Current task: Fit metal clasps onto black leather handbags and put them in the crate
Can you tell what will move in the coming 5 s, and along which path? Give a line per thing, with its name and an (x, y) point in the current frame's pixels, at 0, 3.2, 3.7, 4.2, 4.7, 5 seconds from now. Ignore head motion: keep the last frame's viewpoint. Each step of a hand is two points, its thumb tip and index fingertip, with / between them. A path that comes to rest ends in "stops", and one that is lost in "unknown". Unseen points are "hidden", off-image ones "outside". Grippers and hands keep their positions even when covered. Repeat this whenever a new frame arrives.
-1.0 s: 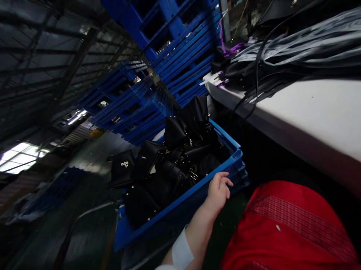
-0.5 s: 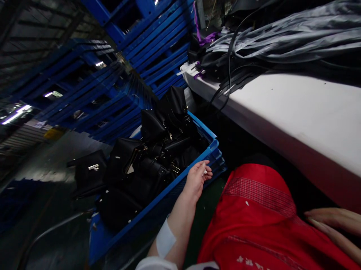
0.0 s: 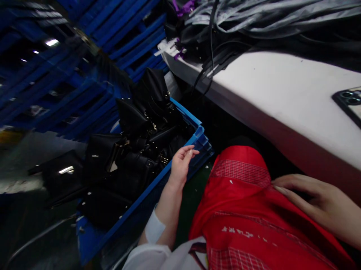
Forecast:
black leather handbag with gold clasp: (152, 93) (244, 176) (238, 178) (259, 190) (261, 178) (269, 190)
left hand: (193, 151)/(193, 148) (221, 171)/(228, 155) (229, 163)/(243, 151) (254, 175)/(270, 166) (282, 199)/(299, 195) (276, 252)/(285, 251)

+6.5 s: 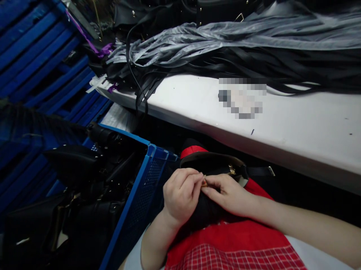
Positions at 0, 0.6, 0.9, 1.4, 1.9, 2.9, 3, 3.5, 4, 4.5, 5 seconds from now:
black leather handbag with gold clasp: (213, 187) (213, 192) (212, 194) (209, 191) (209, 191) (213, 191) (212, 190) (215, 192) (213, 190) (209, 190) (208, 193)
left hand: (200, 177)/(203, 178) (196, 193)/(200, 194) (194, 196)/(199, 200) (205, 242)/(215, 241) (160, 217)/(162, 216) (213, 225)/(213, 220) (219, 243)/(218, 240) (188, 185)/(190, 188) (198, 195)/(200, 198) (156, 178)/(161, 182) (189, 188)/(176, 196)
right hand: (201, 187)/(206, 197) (202, 180)/(209, 196) (203, 181)/(211, 196) (199, 191)/(215, 210) (206, 181)/(215, 198) (200, 196)/(212, 212) (201, 192)/(213, 207) (205, 198)/(209, 213) (205, 199)/(212, 210) (207, 206)/(215, 217) outside

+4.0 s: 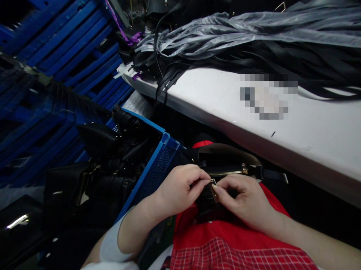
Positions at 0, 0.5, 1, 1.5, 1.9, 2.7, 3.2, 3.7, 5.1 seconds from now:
black leather handbag with gold clasp: (225, 180) (220, 179) (219, 183) (212, 175) (211, 168) (208, 164) (211, 166) (216, 169) (218, 175)
left hand: (209, 182)/(210, 185) (172, 160)/(176, 164) (199, 177)/(185, 181) (183, 156)/(183, 170) (183, 159)/(187, 172) (180, 157)/(186, 169) (180, 157)/(187, 167) (183, 159)/(188, 171) (187, 166)/(193, 176)
right hand: (215, 187)/(220, 199) (217, 193)/(222, 204) (212, 269)/(208, 268) (182, 180)/(197, 194) (189, 158)/(191, 156) (190, 152)/(196, 157) (195, 160)/(199, 163) (198, 159)/(198, 161) (197, 166)/(196, 165)

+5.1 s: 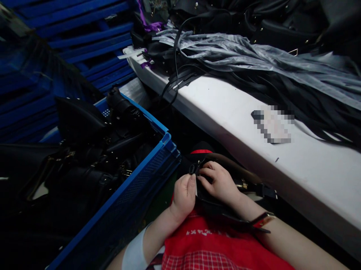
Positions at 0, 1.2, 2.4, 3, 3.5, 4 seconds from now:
black leather handbag with gold clasp: (223, 191) (216, 165) (208, 170) (197, 167) (196, 167) (191, 171)
left hand: (192, 176)/(195, 188) (177, 198)/(175, 215) (175, 171)/(172, 179) (197, 172)/(188, 180) (194, 175)/(187, 182) (191, 181)/(184, 189)
right hand: (199, 177)/(198, 175) (240, 175)/(232, 168) (216, 171)/(218, 166) (229, 167)/(228, 172) (209, 164)/(207, 170) (208, 159)/(206, 152)

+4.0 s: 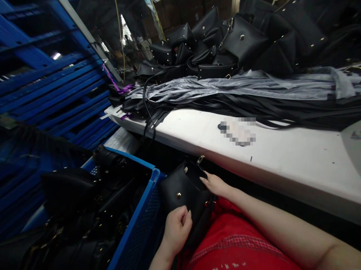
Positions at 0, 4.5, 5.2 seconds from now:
black leather handbag with gold clasp: hidden (165, 221) (191, 219)
left hand: (188, 212)/(183, 225) (130, 250)/(159, 239) (167, 192)/(168, 187)
right hand: (200, 181)/(196, 175) (189, 241)/(176, 195) (190, 206)/(195, 213)

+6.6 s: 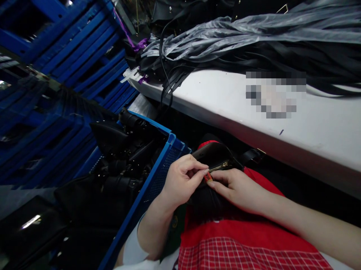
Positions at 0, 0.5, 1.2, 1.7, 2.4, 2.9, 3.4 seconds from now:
black leather handbag with gold clasp: (214, 184) (212, 179) (213, 178) (210, 178) (220, 183) (219, 176) (225, 181)
left hand: (206, 170)/(209, 170) (209, 179)/(208, 184) (209, 178)/(214, 180) (181, 178)/(182, 178) (180, 173)/(184, 165) (188, 178)/(185, 161) (187, 174)/(183, 160)
right hand: (207, 182)/(210, 192) (210, 175)/(213, 187) (210, 162)/(218, 179) (216, 156)/(217, 171) (195, 175)/(206, 185) (192, 178)/(190, 173) (189, 176)/(191, 171)

